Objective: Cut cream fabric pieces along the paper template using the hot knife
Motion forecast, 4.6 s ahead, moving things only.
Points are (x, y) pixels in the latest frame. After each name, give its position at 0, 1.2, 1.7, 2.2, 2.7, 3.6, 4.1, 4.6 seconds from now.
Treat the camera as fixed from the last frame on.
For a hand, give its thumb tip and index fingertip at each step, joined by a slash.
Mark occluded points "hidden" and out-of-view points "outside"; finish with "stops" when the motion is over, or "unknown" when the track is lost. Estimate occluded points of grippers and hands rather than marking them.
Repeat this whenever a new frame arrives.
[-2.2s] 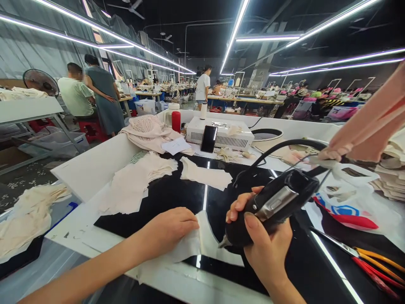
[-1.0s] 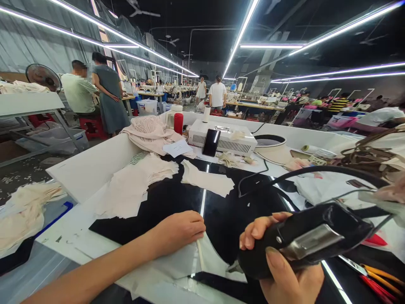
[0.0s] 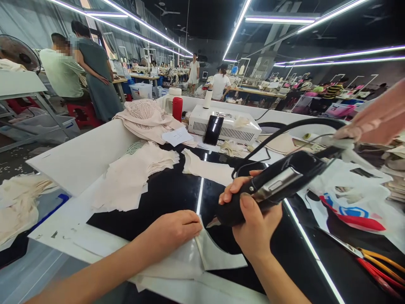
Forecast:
black electric hot knife: (269, 187) (274, 191) (271, 195) (320, 211) (358, 248) (275, 203) (289, 213) (341, 252)
right hand: (239, 190)/(251, 176) (239, 194)/(252, 180) (236, 198)/(251, 184) (269, 211)/(282, 194) (293, 241)/(309, 220) (237, 205)/(255, 201) (250, 214)/(266, 198) (284, 248)/(294, 221)

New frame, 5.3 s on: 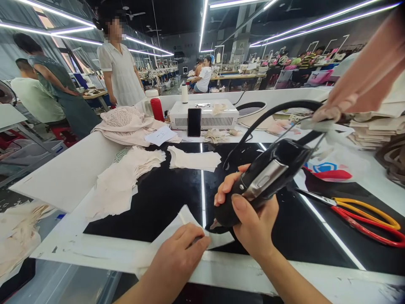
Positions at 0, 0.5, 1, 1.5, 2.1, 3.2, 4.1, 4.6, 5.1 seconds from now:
black electric hot knife: (263, 182) (254, 182) (255, 181) (256, 183) (257, 183) (253, 184) (284, 193) (268, 190) (258, 188)
left hand: (203, 246)/(211, 241) (201, 245)/(211, 242) (198, 244)/(212, 241) (201, 245)/(212, 242) (204, 251)/(213, 244) (207, 251)/(215, 245) (209, 252)/(218, 242) (208, 252)/(218, 242) (206, 249)/(217, 242)
right hand: (230, 191)/(242, 173) (224, 194)/(233, 174) (228, 192)/(236, 173) (227, 197)/(235, 175) (228, 198)/(235, 176) (225, 196)/(233, 174) (248, 207)/(254, 181) (235, 201)/(243, 181) (228, 198)/(236, 179)

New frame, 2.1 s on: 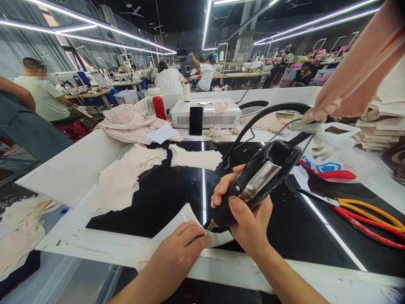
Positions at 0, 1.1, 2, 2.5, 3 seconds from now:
black electric hot knife: (258, 182) (254, 182) (285, 191) (269, 188) (259, 187)
right hand: (229, 195)/(236, 174) (225, 193)/(234, 173) (248, 205)/(255, 180) (235, 199)/(244, 179) (228, 196)/(237, 178)

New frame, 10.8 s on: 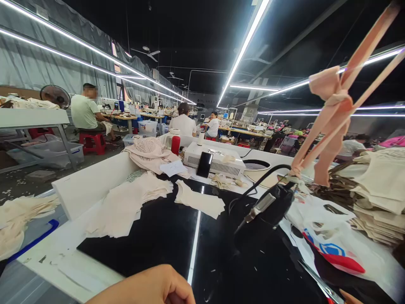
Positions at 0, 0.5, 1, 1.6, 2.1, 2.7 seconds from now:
cream fabric piece with seam: hidden (200, 283) (196, 264) (190, 221) (199, 201) (197, 202)

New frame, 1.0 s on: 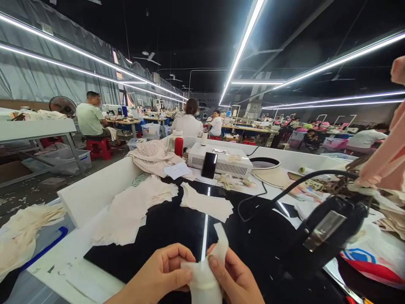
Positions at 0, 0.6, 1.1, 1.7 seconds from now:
cream fabric piece with seam: (206, 274) (197, 226) (206, 204) (204, 205)
left hand: (194, 270)/(193, 266) (194, 209)/(189, 219) (194, 189)/(190, 192) (193, 198)/(195, 194)
right hand: (211, 256)/(204, 262) (193, 210)/(189, 213) (218, 194)/(219, 194) (215, 204)/(210, 198)

